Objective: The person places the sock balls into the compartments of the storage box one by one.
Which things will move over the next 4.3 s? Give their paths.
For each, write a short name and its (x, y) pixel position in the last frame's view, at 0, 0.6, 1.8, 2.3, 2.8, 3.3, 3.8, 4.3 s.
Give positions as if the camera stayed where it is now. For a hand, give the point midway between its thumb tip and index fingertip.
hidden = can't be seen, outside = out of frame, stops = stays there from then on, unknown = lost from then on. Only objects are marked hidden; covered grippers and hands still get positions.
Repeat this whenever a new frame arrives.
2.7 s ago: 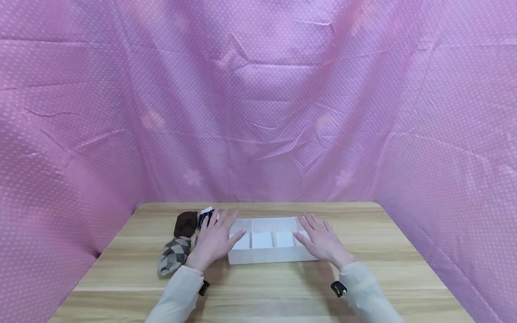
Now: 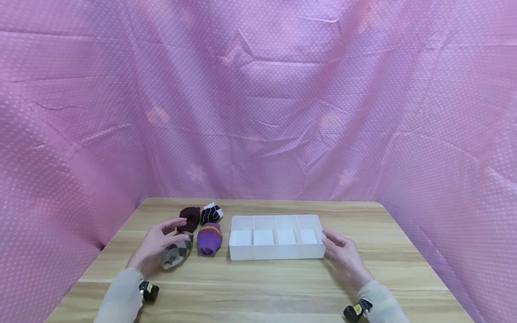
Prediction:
gray-brown argyle sock ball: (177, 252) (177, 252) (177, 253) (180, 242) (185, 236) (197, 229) (210, 227) (224, 231)
left hand: (183, 228) (183, 237) (182, 239) (185, 230) (190, 223) (201, 216) (212, 215) (225, 218)

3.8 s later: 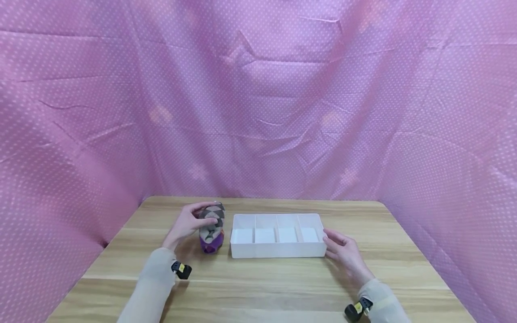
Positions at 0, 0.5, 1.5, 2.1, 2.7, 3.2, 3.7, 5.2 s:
gray-brown argyle sock ball: (211, 223) (223, 226) (239, 226) (241, 225) (243, 226) (243, 229) stops
left hand: (214, 212) (226, 215) (239, 217) (242, 215) (245, 217) (246, 221) stops

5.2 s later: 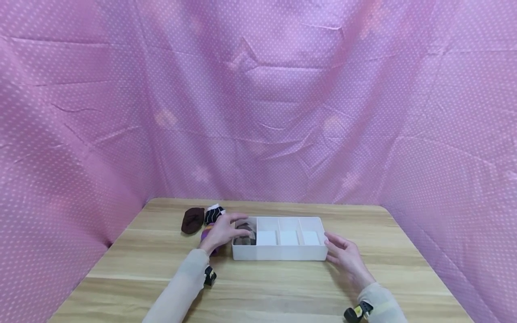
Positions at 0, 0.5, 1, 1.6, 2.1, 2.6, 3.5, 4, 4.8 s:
purple sock ball with orange stripe: (211, 241) (211, 241) (211, 241) (211, 241) (211, 241) (211, 241) (213, 238) (212, 236) (217, 227)
left hand: (246, 224) (236, 225) (227, 227) (216, 227) (212, 226) (215, 227) (219, 229) (218, 228) (220, 218)

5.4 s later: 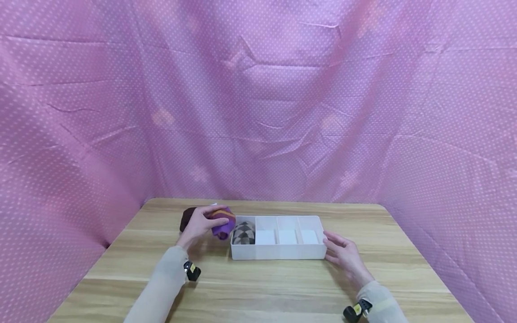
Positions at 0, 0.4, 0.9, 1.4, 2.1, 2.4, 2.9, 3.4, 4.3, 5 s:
purple sock ball with orange stripe: (223, 223) (229, 220) (236, 218) (245, 219) (258, 219) (262, 222) (265, 225) (265, 228) (266, 230) (267, 232)
left hand: (224, 213) (228, 210) (236, 208) (245, 208) (258, 208) (264, 211) (269, 215) (272, 218) (267, 219) (253, 213)

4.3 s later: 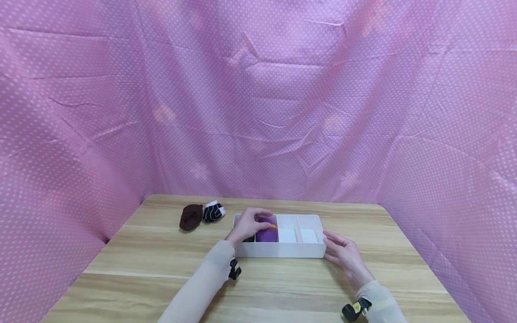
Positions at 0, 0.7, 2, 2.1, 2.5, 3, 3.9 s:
left hand: (268, 219) (254, 213) (211, 210) (207, 209) (198, 206) (191, 208) (194, 219)

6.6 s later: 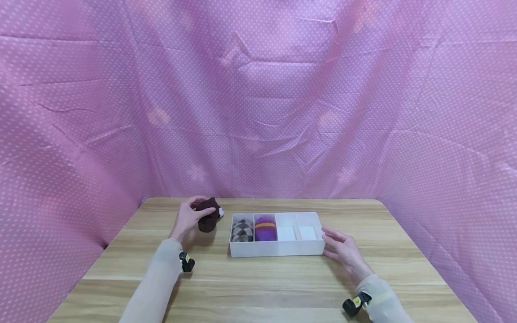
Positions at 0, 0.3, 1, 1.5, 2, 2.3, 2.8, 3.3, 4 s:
dark brown sock ball: (208, 214) (216, 215) (235, 216) (249, 214) (258, 214) (265, 217) (272, 216) (283, 222) (287, 224)
left hand: (208, 204) (217, 204) (236, 204) (249, 202) (260, 203) (266, 205) (274, 205) (285, 210) (289, 213)

